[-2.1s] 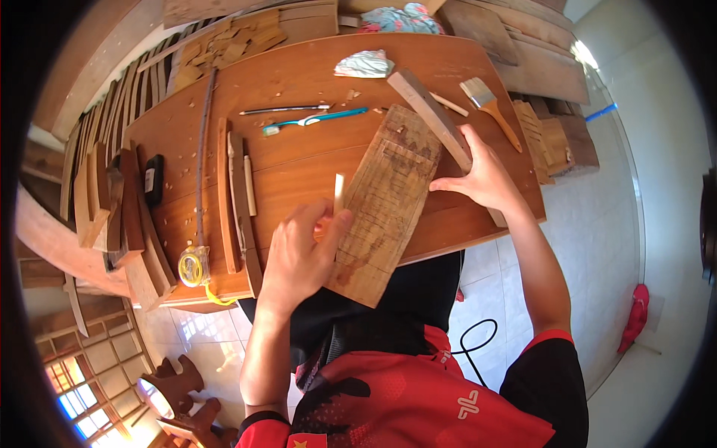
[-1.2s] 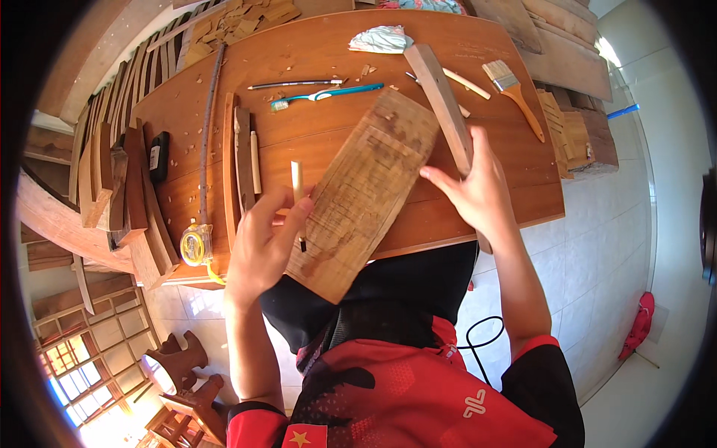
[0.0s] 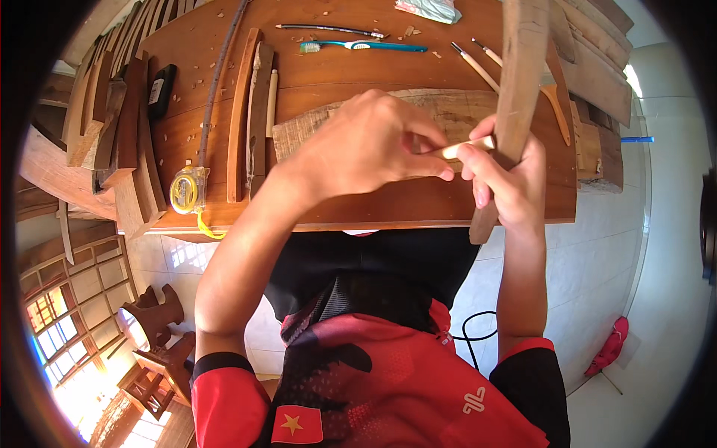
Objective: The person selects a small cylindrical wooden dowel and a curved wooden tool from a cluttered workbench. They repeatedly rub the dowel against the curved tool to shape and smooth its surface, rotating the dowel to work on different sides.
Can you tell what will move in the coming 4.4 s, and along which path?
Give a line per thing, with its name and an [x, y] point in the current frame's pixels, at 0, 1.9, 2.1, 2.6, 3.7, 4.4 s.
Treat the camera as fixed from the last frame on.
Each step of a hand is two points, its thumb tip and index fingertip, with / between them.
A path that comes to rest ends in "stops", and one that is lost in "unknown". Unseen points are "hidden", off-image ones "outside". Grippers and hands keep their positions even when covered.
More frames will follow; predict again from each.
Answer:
small chisel with pale dowel handle: [450, 151] [435, 153] [434, 151] [430, 151] stops
long wooden mallet stick: [514, 112] [539, 143] [507, 201] [497, 222] [499, 231] [497, 230]
left hand: [444, 171]/[436, 152] [428, 159]/[438, 144] [426, 158]/[436, 144] [426, 156]/[433, 142] [425, 157]/[430, 146] [419, 155]/[427, 146]
right hand: [460, 147]/[470, 130] [534, 156]/[510, 140] [522, 215]/[492, 207] [517, 230]/[488, 231] [497, 237]/[472, 245] [505, 235]/[476, 242]

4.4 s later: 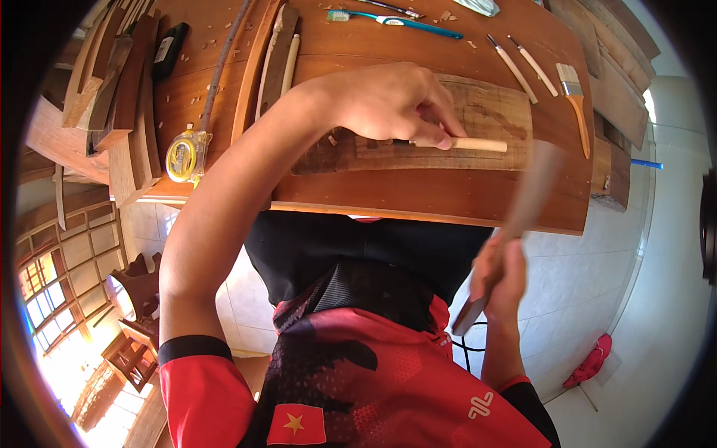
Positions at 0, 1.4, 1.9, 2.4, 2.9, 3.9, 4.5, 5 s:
small chisel with pale dowel handle: [451, 142] [450, 145] [450, 146] [451, 148] [451, 149] [446, 157] [453, 151] [455, 145]
long wooden mallet stick: [511, 235] [508, 220] [509, 221] [505, 219] [521, 133] [516, 131] [517, 116] [521, 115]
left hand: [445, 146]/[452, 137] [438, 148]/[446, 140] [441, 154]/[441, 139] [444, 156]/[443, 140] [413, 164]/[434, 100] [374, 170]/[403, 87] stops
right hand: [519, 242]/[488, 245] [514, 223]/[483, 229] [516, 228]/[487, 231] [502, 227]/[484, 228] [494, 168]/[509, 140] [492, 169]/[494, 176] [494, 146]/[501, 158] [498, 143]/[503, 154]

